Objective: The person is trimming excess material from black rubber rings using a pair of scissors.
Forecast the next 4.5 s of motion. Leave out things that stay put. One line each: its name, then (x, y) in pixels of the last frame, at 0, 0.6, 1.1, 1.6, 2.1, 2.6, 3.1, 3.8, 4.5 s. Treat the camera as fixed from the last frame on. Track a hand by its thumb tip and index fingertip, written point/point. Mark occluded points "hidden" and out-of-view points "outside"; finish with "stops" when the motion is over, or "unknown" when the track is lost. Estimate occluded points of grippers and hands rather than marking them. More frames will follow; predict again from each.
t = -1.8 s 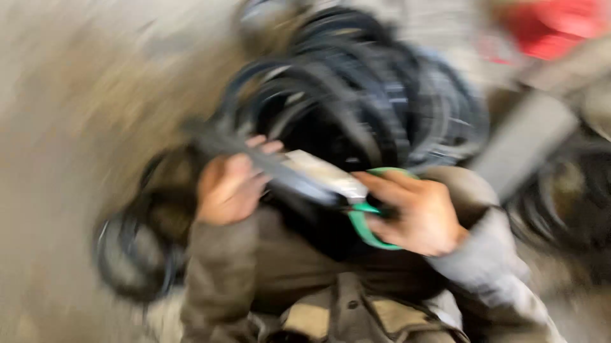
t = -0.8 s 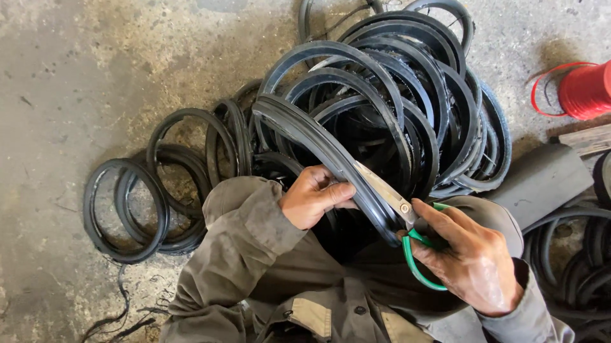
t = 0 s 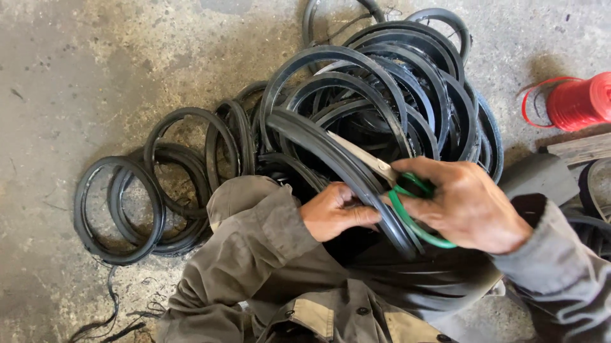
green-handled scissors: (388, 173) (382, 189) (391, 201) (386, 204) (386, 195) (386, 189) (384, 182) (373, 153) (407, 191)
black rubber ring: (346, 175) (323, 153) (314, 147) (306, 151) (310, 154) (315, 155) (319, 156) (349, 166) (324, 136)
left hand: (375, 217)/(387, 206) (288, 120)/(312, 100) (289, 137)/(301, 120) (289, 143)/(299, 124) (308, 153)/(316, 134) (326, 163)/(334, 144) (339, 169)/(347, 152) (376, 207)/(385, 186) (309, 130)/(328, 115)
right hand: (396, 202)/(394, 169) (382, 221)/(390, 179) (391, 228)/(403, 191) (390, 231)/(395, 192) (387, 224)/(396, 183) (389, 219)/(396, 179) (386, 212)/(395, 174) (381, 183)/(376, 156) (404, 217)/(418, 181)

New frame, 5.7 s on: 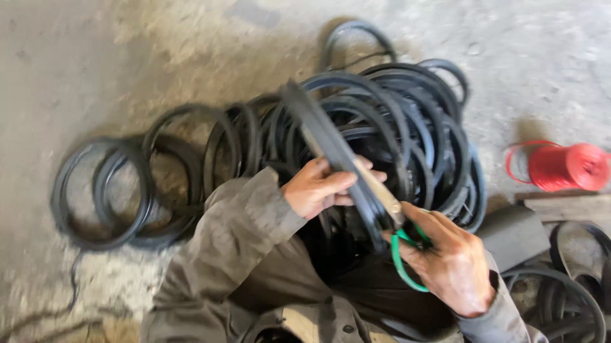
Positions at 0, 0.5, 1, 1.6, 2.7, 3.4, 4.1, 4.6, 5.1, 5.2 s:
green-handled scissors: (396, 210) (388, 182) (438, 164) (498, 141) (516, 144) (482, 175) (546, 177) (384, 183) (342, 217) (345, 215)
black rubber ring: (336, 164) (346, 177) (373, 171) (411, 162) (403, 144) (366, 190) (370, 156) (312, 138) (309, 151) (313, 147)
left hand: (350, 175)/(366, 165) (348, 190)/(355, 180) (349, 189)/(354, 180) (295, 140)/(274, 128) (291, 119)/(308, 116) (247, 123)/(309, 121) (217, 118)/(201, 96) (272, 110)/(249, 82) (284, 142)/(312, 134) (288, 145)/(317, 135)
right hand: (388, 241)/(406, 205) (379, 216)/(387, 184) (345, 186)/(356, 152) (477, 158)/(480, 144) (520, 162)/(488, 145) (453, 199)/(433, 166) (516, 160)/(539, 156) (381, 191)/(405, 156) (331, 243)/(343, 204) (333, 241)/(341, 203)

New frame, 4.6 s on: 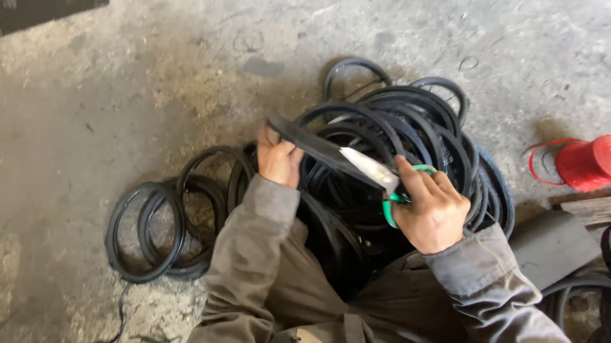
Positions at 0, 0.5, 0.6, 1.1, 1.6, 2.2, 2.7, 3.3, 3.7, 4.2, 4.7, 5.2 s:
green-handled scissors: (389, 182) (360, 222) (362, 219) (372, 219) (381, 211) (382, 210) (413, 237) (384, 251) (396, 253) (384, 244) stops
black rubber ring: (329, 155) (321, 163) (323, 160) (328, 158) (338, 163) (334, 169) (338, 172) (340, 167) (339, 164) (341, 171) stops
left hand: (291, 136)/(271, 116) (297, 158)/(323, 149) (300, 160)/(327, 149) (329, 192)/(326, 150) (347, 216)/(354, 179) (339, 211)/(347, 189) (338, 208)/(346, 184) (347, 217)/(352, 200) (337, 199)/(348, 174) (321, 187)/(340, 170) (330, 193)/(346, 175) (335, 197)/(347, 178)
right hand: (389, 191)/(401, 155) (352, 246)/(360, 209) (353, 244)/(358, 208) (361, 240)/(365, 205) (370, 232)/(371, 200) (384, 231)/(392, 194) (425, 260)/(388, 246) (409, 260)/(360, 269) (380, 286)/(406, 236) (378, 272)/(394, 228) stops

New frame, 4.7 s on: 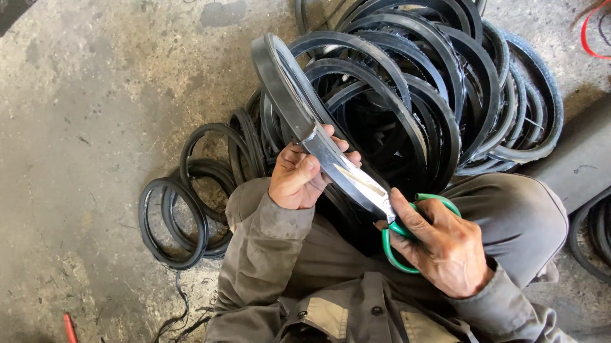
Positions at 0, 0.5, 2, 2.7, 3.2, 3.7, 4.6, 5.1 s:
green-handled scissors: (387, 205) (387, 202) (393, 188) (395, 213) (398, 211) (394, 204) (396, 202) (385, 183)
black rubber ring: (321, 127) (321, 125) (329, 128) (329, 140) (332, 140) (332, 140) (330, 140) (328, 134)
left hand: (310, 160)/(328, 130) (319, 160)/(332, 131) (352, 179)/(354, 149) (297, 146)/(323, 120) (312, 152)/(334, 125) (321, 157)/(341, 129) (328, 163)/(350, 132) (335, 160)/(350, 131)
right hand: (384, 235)/(394, 191) (384, 232)/(396, 188) (391, 220)/(401, 173) (395, 242)/(400, 198) (401, 243)/(405, 197) (398, 238)/(401, 191) (394, 236)/(405, 187) (384, 220)/(394, 171)

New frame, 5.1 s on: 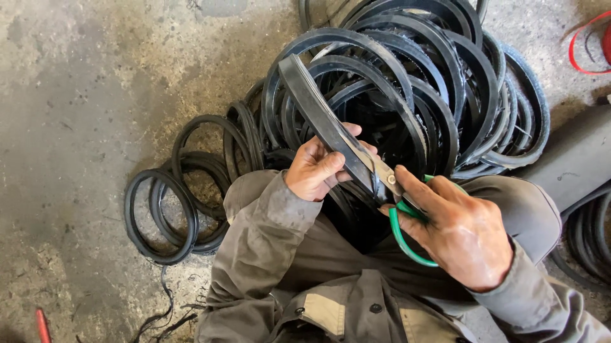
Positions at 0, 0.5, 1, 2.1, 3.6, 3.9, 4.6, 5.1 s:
green-handled scissors: (391, 180) (384, 157) (380, 212) (374, 203) (384, 191) (384, 185) (372, 213) (370, 210)
black rubber ring: (334, 131) (332, 122) (298, 141) (305, 129) (321, 127) (323, 128) (313, 155) (291, 139)
left hand: (340, 156)/(355, 128) (341, 147)/(353, 124) (234, 144)/(268, 112) (265, 145)/(284, 112) (329, 166)/(336, 134) (342, 176)/(347, 148) (240, 141)/(276, 105) (244, 149)/(271, 114)
right hand: (389, 216)/(401, 167) (392, 197)/(395, 142) (385, 242)/(382, 193) (379, 225)/(381, 189) (383, 219)/(391, 176) (384, 218)/(392, 169) (376, 238)/(375, 194) (381, 233)/(375, 190)

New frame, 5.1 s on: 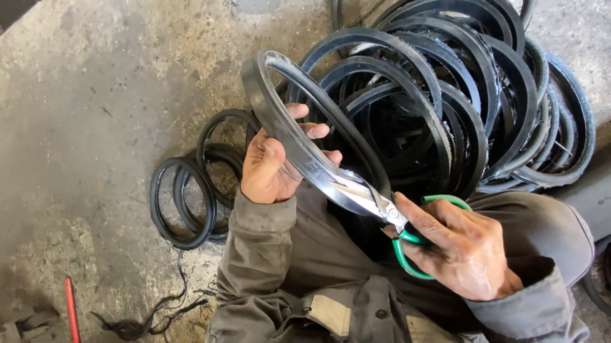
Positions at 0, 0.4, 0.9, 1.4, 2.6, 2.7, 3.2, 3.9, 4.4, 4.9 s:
green-handled scissors: (392, 214) (396, 211) (401, 207) (408, 203) (409, 187) (405, 192) (396, 202) (399, 199) (404, 197) (405, 192)
black rubber ring: (317, 136) (323, 134) (331, 131) (337, 130) (344, 134) (337, 139) (309, 133) (317, 127) (327, 126) (334, 124)
left hand: (270, 144)/(299, 110) (281, 146)/(309, 112) (304, 153)/(329, 121) (331, 157)/(348, 129) (364, 174)/(379, 149) (314, 139)/(343, 109) (274, 144)/(300, 114) (296, 145)/(318, 114) (330, 158)/(345, 131) (350, 167)/(363, 143)
right hand: (402, 239)/(399, 195) (395, 233)/(402, 194) (398, 232)/(408, 191) (401, 226)/(415, 184) (407, 217)/(419, 171) (404, 224)/(415, 175) (402, 228)/(402, 184) (398, 223)/(405, 182) (401, 221)/(409, 180) (404, 220)/(413, 177)

